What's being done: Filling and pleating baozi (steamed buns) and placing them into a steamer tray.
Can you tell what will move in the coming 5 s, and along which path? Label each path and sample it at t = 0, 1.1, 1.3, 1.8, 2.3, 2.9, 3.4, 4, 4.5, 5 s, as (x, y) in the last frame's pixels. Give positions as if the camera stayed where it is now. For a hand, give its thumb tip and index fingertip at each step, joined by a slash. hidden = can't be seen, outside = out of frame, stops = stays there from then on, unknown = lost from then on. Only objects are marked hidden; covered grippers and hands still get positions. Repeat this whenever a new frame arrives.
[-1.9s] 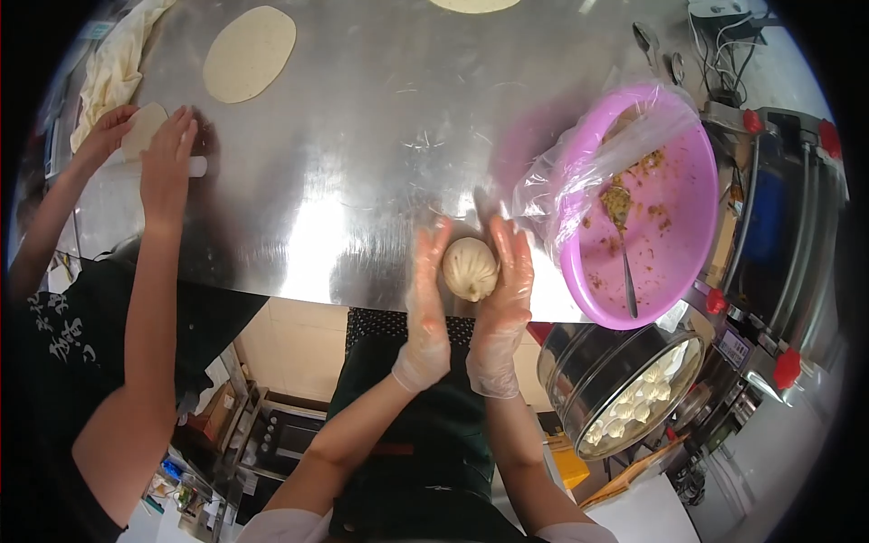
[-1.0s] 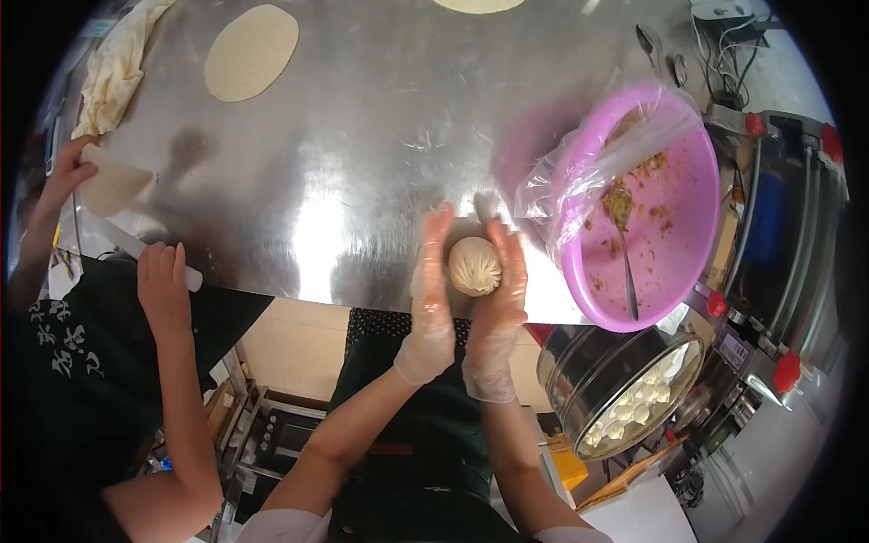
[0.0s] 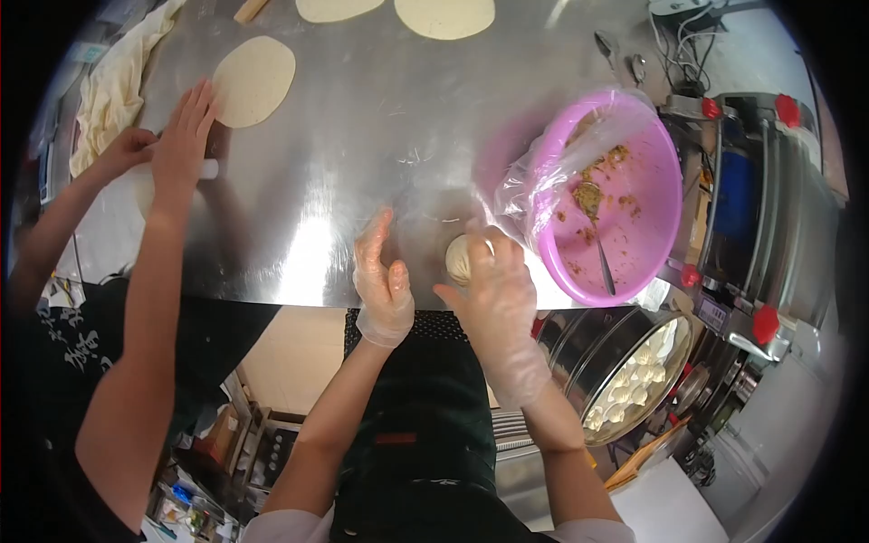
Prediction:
pleated baozi bun: (467, 259) (664, 394) (674, 369) (667, 348) stops
left hand: (407, 264)/(388, 218) (469, 322)/(472, 304) (479, 327)/(481, 312) (495, 339)/(490, 322) (493, 336)/(494, 328) (484, 337)/(483, 326) (474, 338)/(474, 328) (467, 349)/(467, 337) (401, 289)/(410, 274) (309, 199)/(325, 183)
right hand: (450, 285)/(481, 222) (654, 390)/(663, 384) (665, 364)/(676, 360) (659, 349)/(667, 348) (647, 331)/(648, 332) (639, 324)/(640, 326) (653, 343)/(660, 335) (653, 350)/(658, 340) (570, 334)/(563, 314) (490, 19)/(498, 18)

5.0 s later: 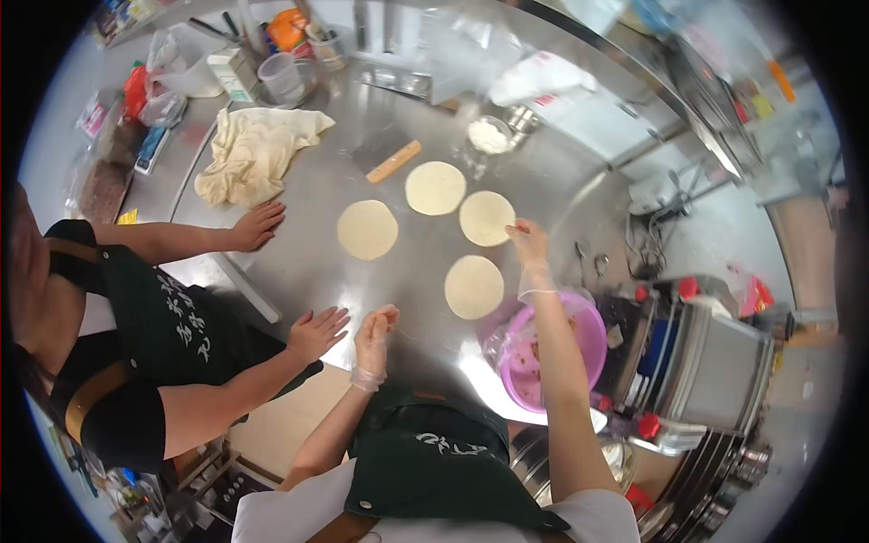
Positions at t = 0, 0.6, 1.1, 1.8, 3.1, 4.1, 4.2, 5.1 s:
round dough wrapper: (486, 219) (496, 230) (490, 230) (487, 232) (493, 315) (473, 382) (470, 380) (479, 379)
metal filling spoon: (545, 381) (545, 381) (545, 381) (545, 381) hidden (568, 371) (566, 340) (552, 353)
left hand: (384, 317)/(392, 311) (410, 288)/(419, 285) (454, 234)/(462, 234) (482, 220)/(487, 215) (481, 291)/(507, 276) (459, 357)/(488, 355) (454, 357)/(485, 355) (465, 357)/(494, 353)
right hand: (509, 230)/(516, 226) (515, 219)/(522, 218) (507, 217)/(512, 214) (499, 217)/(499, 212) (513, 331)/(517, 325) (557, 374)/(560, 358) (562, 360)/(563, 341) (545, 362)/(543, 352)

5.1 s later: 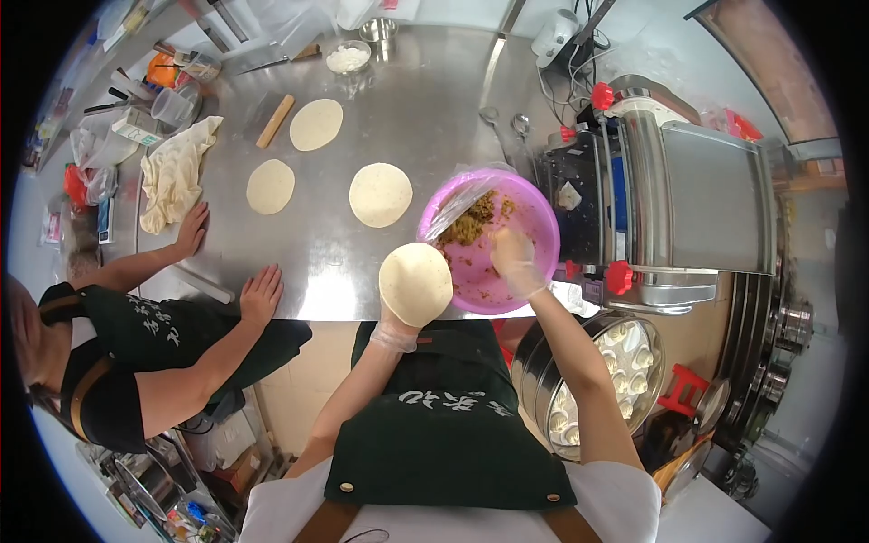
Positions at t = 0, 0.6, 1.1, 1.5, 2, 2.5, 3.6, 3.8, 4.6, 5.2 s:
round dough wrapper: (415, 282) (415, 281) (415, 279) (414, 281) (409, 285) hidden (411, 288) (407, 287) (438, 247) (467, 237)
metal filling spoon: (493, 232) (499, 199) (493, 255) (479, 258) (482, 257) (479, 281) (488, 269) (467, 253) (496, 257) (490, 261)
right hand: (492, 246)/(487, 236) (506, 208)/(506, 208) (503, 260)/(495, 241) (491, 276)/(484, 255) (491, 272)/(485, 255) (491, 290)/(481, 279) (491, 284)/(490, 276) (471, 273)/(469, 267) (511, 288)/(501, 257) (504, 306)/(504, 269)

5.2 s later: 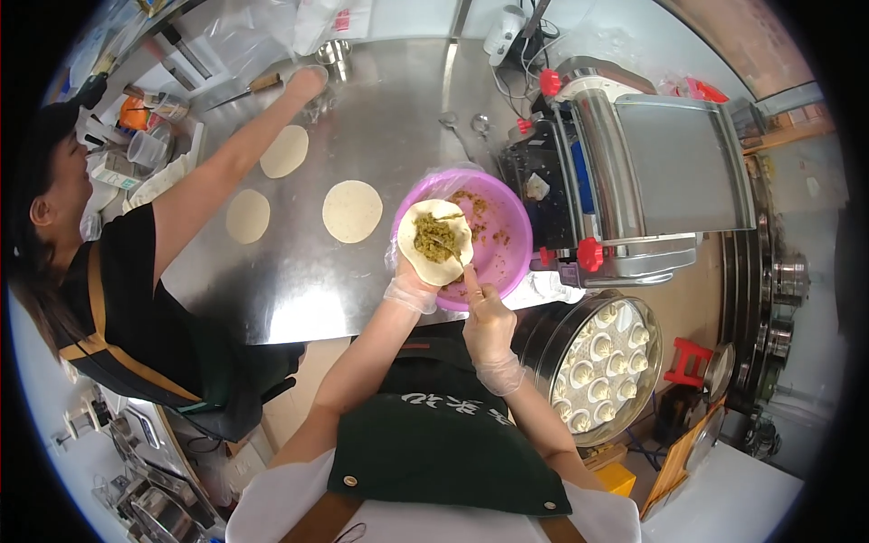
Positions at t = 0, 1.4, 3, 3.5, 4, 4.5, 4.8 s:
round dough wrapper: (434, 240) (431, 250) (409, 252) (439, 240) (438, 240) (438, 241) (407, 245)
metal filling spoon: (456, 258) (461, 252) (464, 248) (479, 242) (455, 263) (469, 239) (497, 256)
left hand: (423, 212)/(442, 210) (427, 224)/(445, 222) (440, 252)/(430, 227) (434, 212)/(455, 208) (422, 208)/(446, 206) (422, 212)/(443, 207) (391, 221)/(410, 218)
right hand: (481, 301)/(473, 265) (479, 291)/(470, 261) (481, 284)/(473, 258) (490, 285)/(489, 254) (474, 295)/(468, 269) (492, 280)/(483, 252) (517, 274)/(510, 253)

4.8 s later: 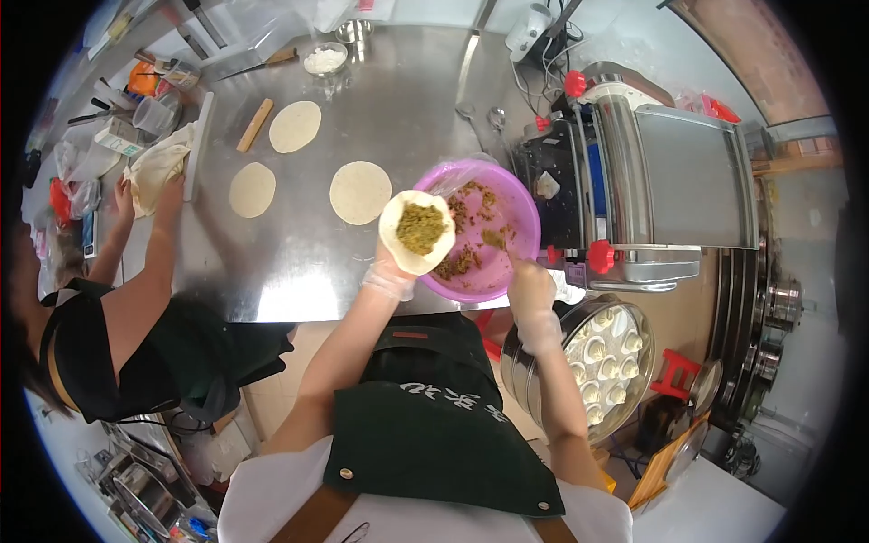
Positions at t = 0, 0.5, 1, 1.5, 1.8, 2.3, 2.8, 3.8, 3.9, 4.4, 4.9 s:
round dough wrapper: (417, 231) (397, 277) (395, 260) (444, 239) (445, 237) (367, 249) (383, 245) (438, 232) (434, 235) (401, 243) (412, 257)
metal filling spoon: (505, 250) (460, 260) (464, 244) (470, 244) (476, 254) (462, 255) (464, 244) (459, 251) (476, 245) (455, 237) hidden
left hand: (402, 204)/(423, 203) (426, 280)/(414, 260) (384, 234)/(399, 233) (437, 209)/(455, 213) (441, 217)/(460, 215) (349, 224)/(369, 213) (368, 220)/(387, 213) (430, 202)/(449, 206) (426, 207)/(447, 208) (379, 212)/(414, 202) (386, 234)/(422, 209)
right hand: (523, 269)/(517, 248) (469, 267)/(460, 264) (482, 267)/(472, 250) (482, 289)/(479, 258) (485, 291)/(486, 263) (470, 267)/(462, 256) (478, 275)/(468, 253) (476, 292)/(474, 263) (483, 286)/(482, 258) (461, 270)/(468, 253) (463, 284)/(460, 282)

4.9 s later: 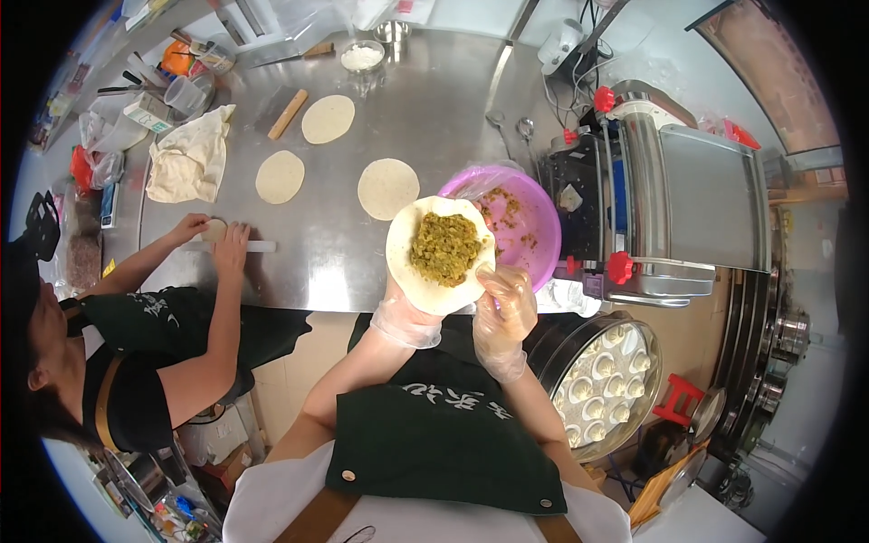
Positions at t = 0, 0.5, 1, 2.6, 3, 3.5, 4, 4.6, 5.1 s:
round dough wrapper: (440, 252) (439, 265) (439, 265) (464, 267) (464, 271) (469, 280) (471, 287) (467, 277) (454, 260)
left hand: (417, 227)/(454, 206) (420, 244)/(450, 216) (413, 237)/(454, 213) (482, 272)/(483, 238) (487, 274)/(493, 243) (490, 282)/(498, 251) (491, 272)/(504, 259) (482, 273)/(500, 240) (473, 283)/(479, 229)
right hand: (486, 284)/(484, 281) (491, 295)/(500, 277) (487, 297)/(493, 276) (501, 291)/(511, 275) (500, 293)/(508, 269) (497, 297)/(505, 274) (496, 299)/(503, 277) (499, 295)/(504, 280) (487, 289)/(487, 276)

